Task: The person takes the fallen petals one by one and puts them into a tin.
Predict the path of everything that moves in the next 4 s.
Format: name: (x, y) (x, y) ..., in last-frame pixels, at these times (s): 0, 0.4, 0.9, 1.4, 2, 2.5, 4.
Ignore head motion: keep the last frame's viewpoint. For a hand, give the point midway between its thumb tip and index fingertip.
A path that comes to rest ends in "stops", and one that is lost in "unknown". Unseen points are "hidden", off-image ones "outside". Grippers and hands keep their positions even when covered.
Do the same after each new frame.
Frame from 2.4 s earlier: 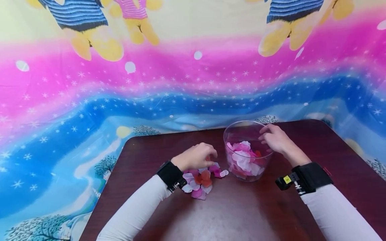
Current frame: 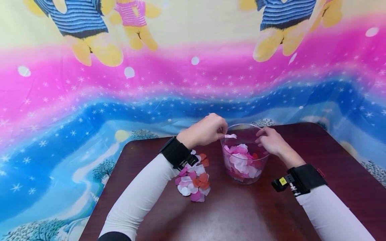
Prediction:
pale pink petal: (230, 136) (246, 143) (246, 145) hidden hidden hidden hidden
white petal: (196, 159) (196, 159) (196, 159) (196, 159) (196, 159) (196, 159) (207, 137)
left hand: (226, 136) (240, 141) (242, 144) (234, 139) (196, 143) (195, 156) (205, 139)

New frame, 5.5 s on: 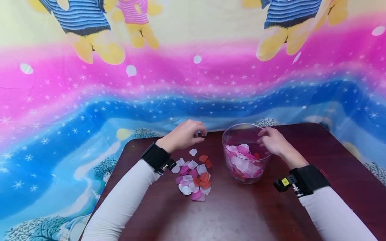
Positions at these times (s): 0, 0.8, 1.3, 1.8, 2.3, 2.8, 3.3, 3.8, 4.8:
white petal: (193, 152) (193, 152) (193, 152) (194, 145) (219, 131) (240, 141) hidden hidden hidden
left hand: (206, 138) (192, 149) (194, 152) (195, 145) (217, 132) (238, 141) (229, 139) (194, 148) (203, 159)

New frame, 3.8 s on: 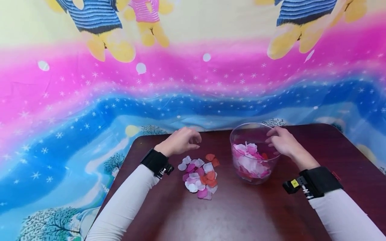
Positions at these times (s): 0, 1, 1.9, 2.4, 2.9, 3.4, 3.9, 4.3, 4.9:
red petal: (210, 157) (211, 157) (215, 134) (243, 140) (244, 154) stops
red petal: (215, 163) (215, 163) (215, 163) (215, 163) (215, 163) (215, 163) (215, 163) (216, 165) (216, 139)
left hand: (201, 146) (210, 157) (218, 139) (245, 143) (235, 139) (211, 145) (218, 161) (217, 165) (217, 141)

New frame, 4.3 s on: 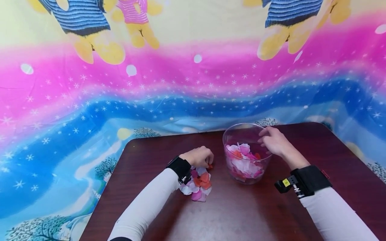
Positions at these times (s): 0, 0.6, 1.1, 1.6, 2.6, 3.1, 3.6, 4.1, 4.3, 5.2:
red petal: (210, 166) (209, 141) (240, 138) hidden hidden hidden hidden hidden hidden hidden
white petal: (180, 162) (180, 162) (180, 162) (180, 162) (180, 162) (180, 163) (186, 164) (197, 143) (214, 138) hidden
left hand: (211, 167) (209, 143) (241, 139) (243, 137) (184, 152) (180, 162) (186, 164) (198, 146) (214, 139) (232, 132)

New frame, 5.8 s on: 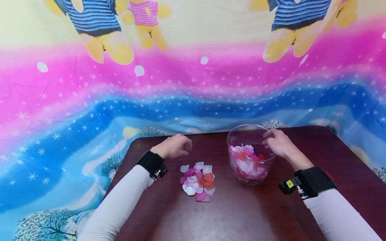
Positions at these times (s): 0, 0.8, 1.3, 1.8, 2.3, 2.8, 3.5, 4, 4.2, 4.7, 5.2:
white petal: (185, 169) (185, 167) (184, 167) (183, 167) (184, 159) (214, 133) hidden hidden hidden hidden hidden
left hand: (190, 153) (184, 167) (184, 166) (182, 168) (183, 159) (211, 134) (252, 137) (230, 134) (213, 138) (190, 163) (190, 172)

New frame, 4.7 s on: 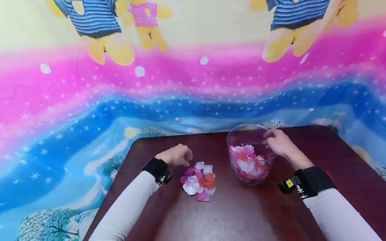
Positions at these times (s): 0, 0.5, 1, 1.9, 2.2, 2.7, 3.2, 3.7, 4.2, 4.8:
magenta petal: (189, 171) (191, 173) (191, 169) (194, 145) (211, 134) (250, 137) (259, 141) hidden hidden hidden
left hand: (191, 163) (191, 171) (190, 165) (194, 143) (212, 131) (251, 134) (258, 139) (250, 135) (211, 137) (197, 159)

